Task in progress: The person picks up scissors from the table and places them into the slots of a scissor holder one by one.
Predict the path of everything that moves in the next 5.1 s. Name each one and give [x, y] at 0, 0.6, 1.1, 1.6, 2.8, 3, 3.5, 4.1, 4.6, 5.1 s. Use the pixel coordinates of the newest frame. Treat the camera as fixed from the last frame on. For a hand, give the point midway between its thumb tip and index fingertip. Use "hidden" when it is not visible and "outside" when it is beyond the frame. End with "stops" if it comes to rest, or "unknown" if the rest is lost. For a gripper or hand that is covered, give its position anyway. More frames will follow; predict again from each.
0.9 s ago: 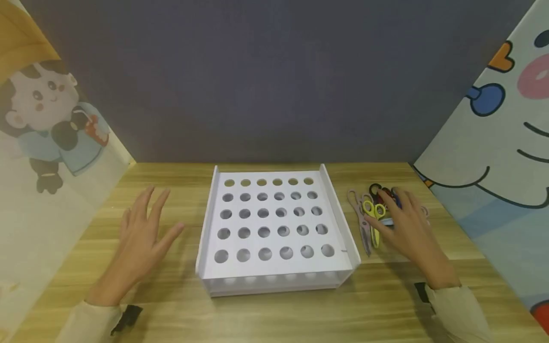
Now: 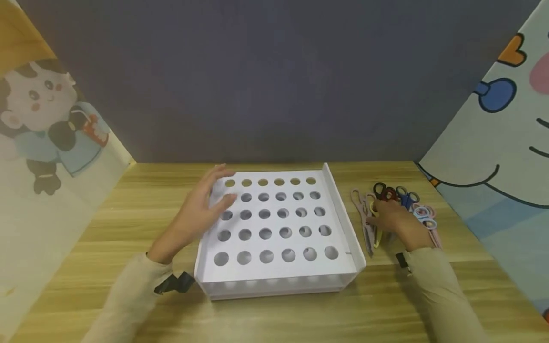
yellow scissors: [376, 217] [374, 217] [377, 211] [380, 208] [380, 194] [365, 205] [335, 235] [330, 241] [332, 248] [333, 246]
right hand: [374, 216] [376, 208] [374, 203] [375, 185] [391, 181] [379, 195] [336, 234] [329, 248] [335, 243] [361, 219]

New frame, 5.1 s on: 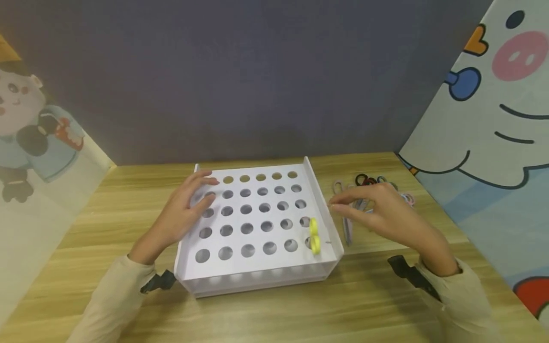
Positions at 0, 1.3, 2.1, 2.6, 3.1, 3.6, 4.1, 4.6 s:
large pale pink scissors: [346, 208] [346, 208] [340, 206] [336, 208] [337, 206] [339, 203] [331, 196] [328, 194]
right hand: [338, 208] [345, 177] [342, 191] [342, 201] [343, 190] [345, 186] [344, 183] [344, 180]

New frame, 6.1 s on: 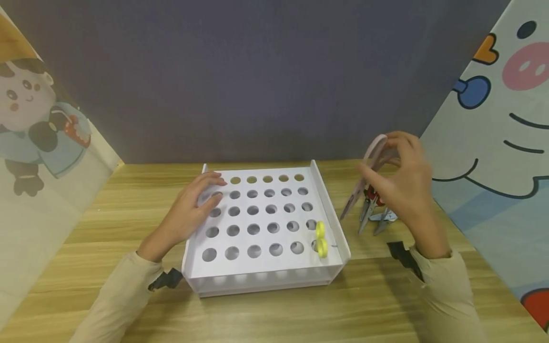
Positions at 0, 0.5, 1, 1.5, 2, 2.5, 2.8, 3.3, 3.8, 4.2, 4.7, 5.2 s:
large pale pink scissors: [364, 173] [380, 146] [324, 137] [307, 151] [300, 156] stops
right hand: [375, 157] [393, 136] [334, 125] [311, 143] [302, 151] [316, 145] [335, 154] [355, 164] [370, 176] [376, 192] [379, 197] [376, 196]

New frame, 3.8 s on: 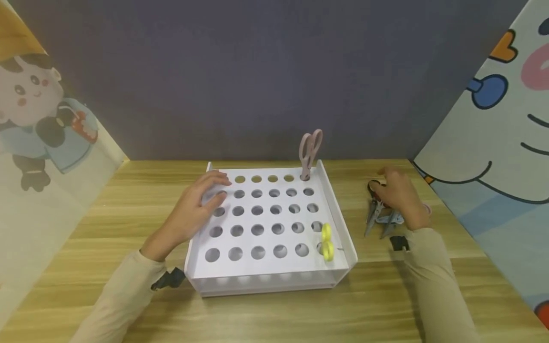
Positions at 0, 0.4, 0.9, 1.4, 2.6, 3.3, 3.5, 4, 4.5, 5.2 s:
red-handled scissors: [377, 208] [377, 208] [380, 203] [377, 204] [377, 198] [375, 192] [375, 189] [374, 180] [377, 170] [359, 157]
right hand: [378, 177] [384, 193] [386, 198] [383, 198] [382, 185] [380, 176] [381, 174] [379, 165] [383, 153] [369, 141]

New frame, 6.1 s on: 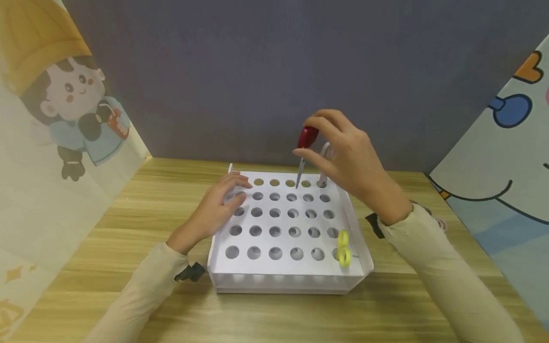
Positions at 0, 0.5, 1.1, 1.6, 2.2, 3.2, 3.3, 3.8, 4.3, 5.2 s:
red-handled scissors: [305, 150] [286, 156] [289, 170] stops
right hand: [304, 140] [281, 151] [290, 175] [302, 171] [337, 171] [382, 175] [382, 178] [388, 194] [387, 203] [386, 208]

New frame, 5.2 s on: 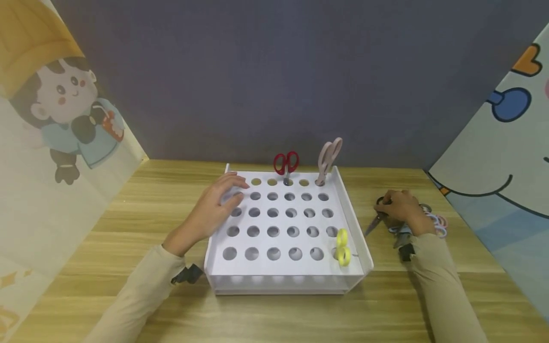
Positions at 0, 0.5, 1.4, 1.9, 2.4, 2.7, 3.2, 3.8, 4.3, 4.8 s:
black-handled scissors: [381, 213] [382, 214] [384, 200] [387, 189] [392, 181] [395, 175] [409, 164] hidden [312, 148] [261, 141]
right hand: [385, 205] [386, 208] [389, 185] [391, 175] [395, 165] [399, 161] [406, 153] [393, 141] [327, 135] [270, 126]

